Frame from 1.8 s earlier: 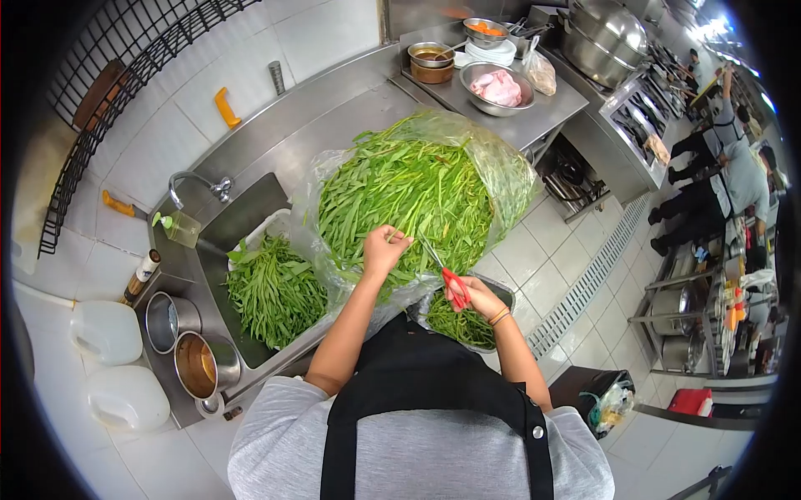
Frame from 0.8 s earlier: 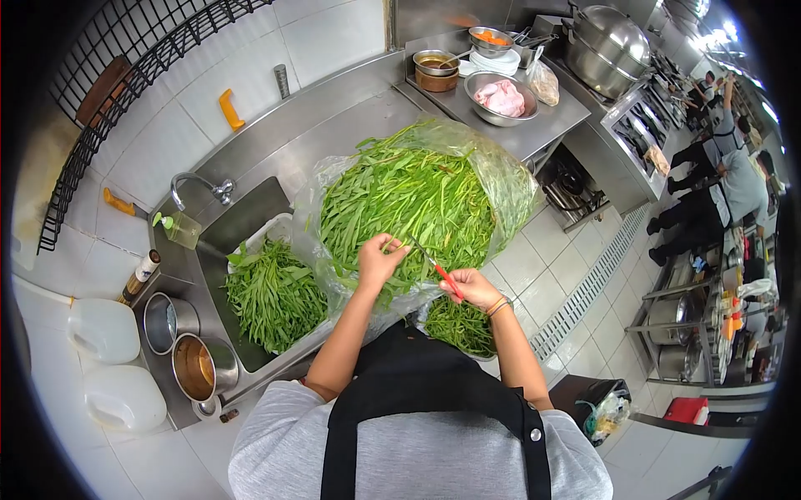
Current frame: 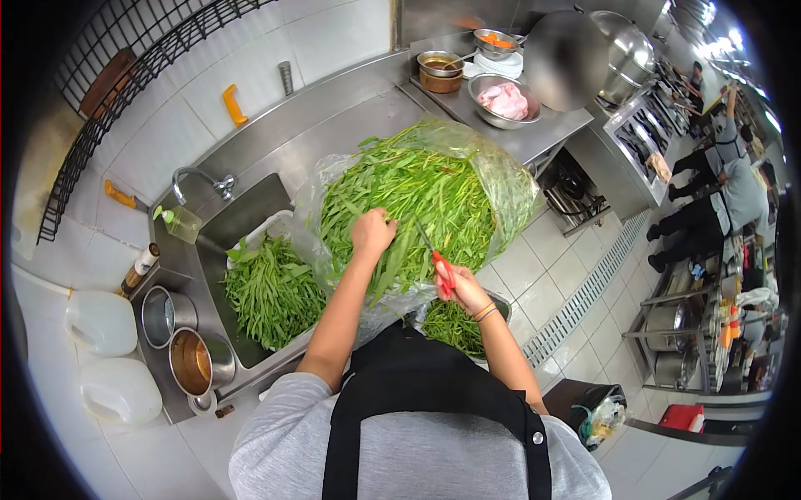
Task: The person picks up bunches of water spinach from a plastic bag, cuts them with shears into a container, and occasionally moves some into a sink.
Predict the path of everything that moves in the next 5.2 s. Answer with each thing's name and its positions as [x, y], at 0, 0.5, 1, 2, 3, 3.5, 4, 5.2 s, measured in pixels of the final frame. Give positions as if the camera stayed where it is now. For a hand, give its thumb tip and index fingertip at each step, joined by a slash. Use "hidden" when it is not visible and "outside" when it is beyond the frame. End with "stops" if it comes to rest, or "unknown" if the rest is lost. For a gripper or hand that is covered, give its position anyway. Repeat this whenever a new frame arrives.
red-handled kitchen shears: [436, 255] [421, 250] [435, 263] [440, 224] [512, 323] [531, 351] [539, 365] [504, 300]
handful of water spinach leaves: [388, 231] [374, 231] [248, 234] hidden hidden hidden hidden hidden
bunch of long water spinach stems: hidden hidden hidden [433, 219] [494, 305] [508, 330] [514, 337] hidden
left hand: [395, 223]/[385, 221] [383, 229]/[375, 227] [257, 231]/[238, 221] [343, 188]/[341, 182] [410, 207]/[405, 204] [471, 246]/[472, 243] [506, 281]/[503, 283] [479, 216]/[469, 214]
right hand: [440, 261]/[441, 279] [423, 261]/[427, 274] [442, 270]/[438, 290] [428, 240]/[440, 251] [498, 338]/[511, 336] [515, 367]/[528, 364] [522, 378]/[535, 375] [494, 313]/[504, 323]

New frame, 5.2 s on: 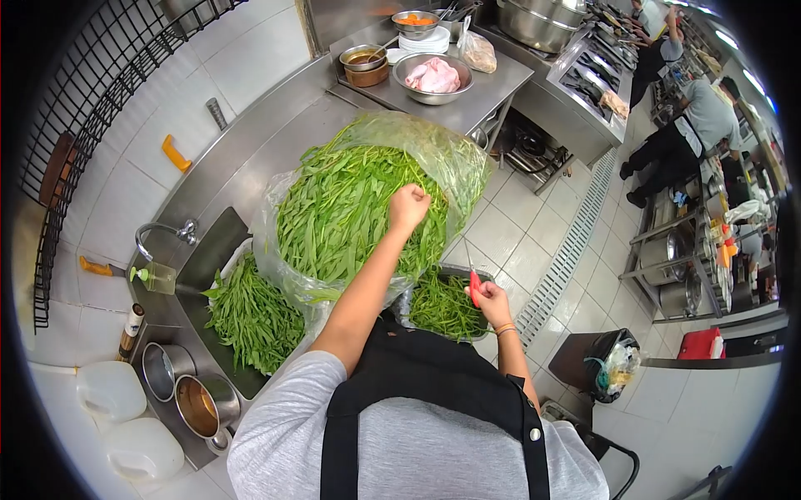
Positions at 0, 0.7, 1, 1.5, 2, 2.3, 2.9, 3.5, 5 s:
red-handled kitchen shears: [473, 275] [469, 311] [468, 333] [441, 280] [428, 280] [452, 295] [466, 329] [405, 269] [396, 253]
single water spinach stalk: hidden hidden hidden [391, 221] [392, 236] [424, 273] hidden hidden hidden
left hand: [428, 198]/[417, 198] [450, 282]/[449, 284] [401, 214]/[393, 211] [397, 217]/[388, 215] [392, 237]/[385, 235] [433, 278]/[429, 275] [385, 210]/[368, 210] [366, 228]/[368, 227] [371, 234]/[370, 234]
right hand: [466, 290]/[479, 298] [467, 318]/[470, 330] [463, 328]/[470, 345] [441, 292]/[445, 304] [438, 288]/[435, 306] [454, 305]/[455, 321] [458, 329]/[468, 346] [410, 282]/[418, 295] [398, 258]/[404, 277]

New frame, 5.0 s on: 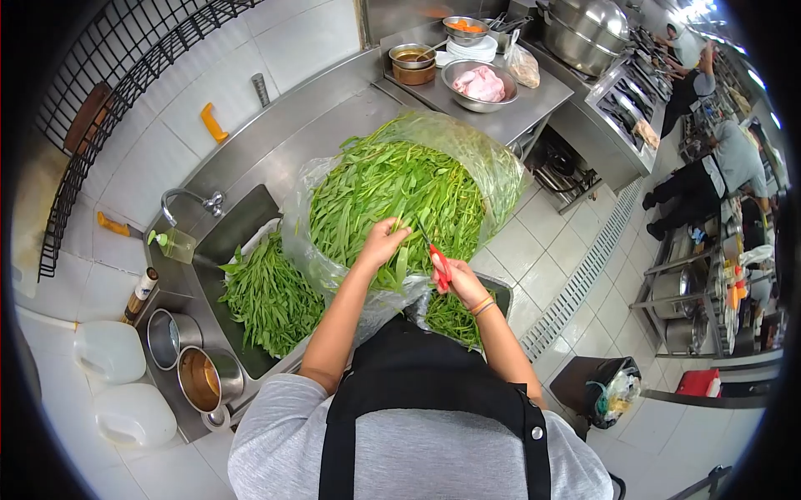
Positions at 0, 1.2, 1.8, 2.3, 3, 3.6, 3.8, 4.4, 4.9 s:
red-handled kitchen shears: [433, 251] [463, 268] [461, 274] [436, 274] [441, 264] [438, 264] [432, 257] [440, 226] [429, 180]
handful of water spinach leaves: [400, 237] [431, 240] [395, 251] [389, 253] [392, 248] [382, 249] [383, 253] [353, 268] [244, 266]
left hand: [408, 229]/[407, 230] [438, 244]/[425, 239] [408, 245]/[397, 247] [404, 254]/[393, 257] [400, 248]/[388, 246] [389, 244]/[381, 243] [391, 248]/[384, 246] [357, 255]/[352, 254] [252, 266]/[227, 264]
right hand: [434, 256]/[437, 275] [472, 266]/[462, 289] [467, 285]/[459, 302] [442, 280]/[444, 295] [445, 269]/[445, 286] [445, 266]/[440, 286] [434, 261]/[432, 281] [436, 244]/[446, 252] [436, 201]/[446, 187]

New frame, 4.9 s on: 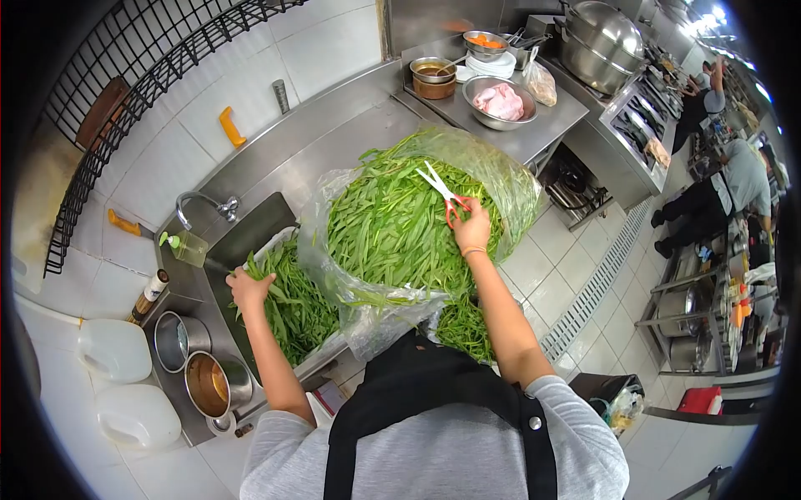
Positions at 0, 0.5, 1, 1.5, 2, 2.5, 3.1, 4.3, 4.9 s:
red-handled kitchen shears: [449, 197] [486, 292] [478, 319] [488, 332] [497, 325] [503, 314] [514, 351] [476, 306] [451, 262]
bunch of long water spinach stems: [466, 200] [493, 269] [490, 293] [483, 314] hidden hidden hidden hidden hidden
single water spinach stalk: hidden hidden hidden hidden [489, 257] [488, 286] [497, 324] hidden hidden
handful of water spinach leaves: hidden hidden hidden hidden hidden hidden hidden [397, 223] [419, 265]
left hand: [268, 275]/[242, 272] [433, 247]/[431, 247] [487, 275]/[497, 281] [473, 256]/[471, 254] [492, 256]/[482, 253] [486, 291]/[485, 291] [488, 329]/[485, 328] [408, 222]/[402, 216] [431, 258]/[425, 252]
right hand: [455, 219]/[466, 206] [491, 305]/[499, 296] [485, 328]/[494, 318] [481, 349]/[499, 344] [487, 340]/[503, 338] [502, 322]/[501, 333] [514, 358]/[512, 365] [475, 316]/[480, 331] [452, 267]/[456, 286]

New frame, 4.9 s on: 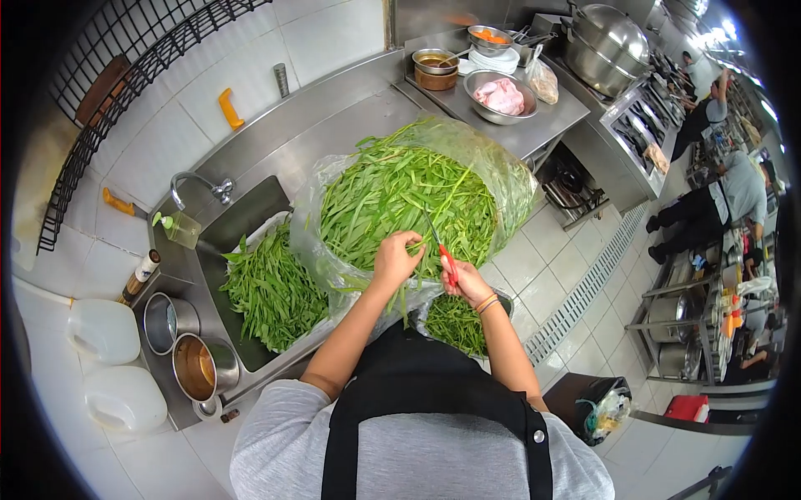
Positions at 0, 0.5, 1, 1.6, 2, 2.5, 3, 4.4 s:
red-handled kitchen shears: [443, 251] [459, 236] [464, 218] [480, 318] [479, 322] [472, 310] [503, 327] [482, 332]
handful of water spinach leaves: [411, 252] [398, 223] [387, 225] [391, 227] [352, 222] [401, 191] [445, 235] hidden
single water spinach stalk: hidden hidden [474, 213] [484, 293] [470, 316] hidden hidden hidden
left hand: [423, 247]/[418, 240] [415, 220]/[395, 211] [407, 223]/[399, 222] [412, 230]/[402, 228] [364, 214]/[356, 214] [416, 190]/[407, 188] [455, 230]/[452, 222] [380, 210]/[376, 211]
right hand: [444, 257]/[447, 276] [455, 250]/[459, 264] [461, 239]/[472, 236] [477, 331]/[486, 330] [473, 335]/[485, 336] [464, 326]/[478, 325] [518, 338]/[493, 350] [478, 329]/[483, 347]

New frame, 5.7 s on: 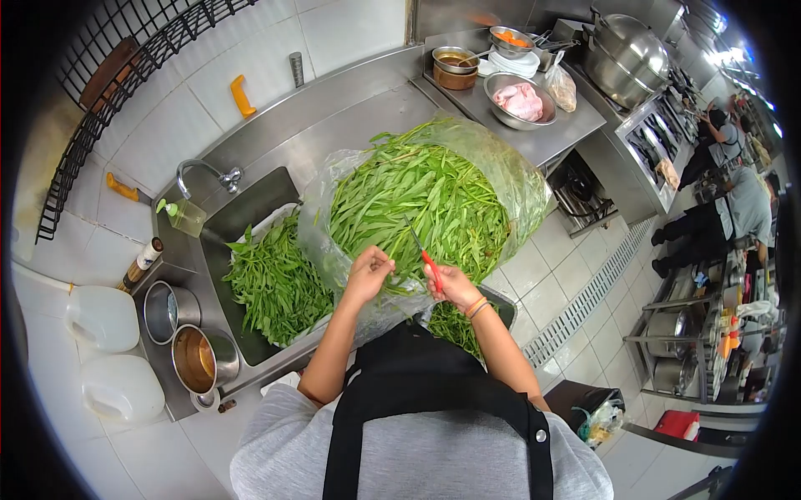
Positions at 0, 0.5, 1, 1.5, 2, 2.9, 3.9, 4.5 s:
red-handled kitchen shears: [424, 256] [459, 270] [437, 265] [447, 266] [445, 286] [443, 198] [523, 286] [508, 321]
handful of water spinach leaves: [387, 266] [408, 227] [394, 245] [384, 241] [399, 248] [255, 247] hidden hidden
bunch of long water spinach stems: hidden hidden hidden hidden hidden [449, 206] [506, 274] [504, 288]
left hand: [392, 262]/[386, 260] [413, 230]/[404, 223] [407, 244]/[397, 239] [400, 240]/[388, 236] [412, 253]/[402, 247] [275, 251]/[250, 249] [457, 241]/[453, 228] [491, 282]/[482, 276]
right hand: [426, 265]/[430, 281] [461, 275]/[457, 298] [448, 269]/[437, 294] [450, 272]/[447, 292] [452, 291]/[446, 312] [431, 223]/[457, 224] [510, 305]/[523, 298] [501, 335]/[514, 328]

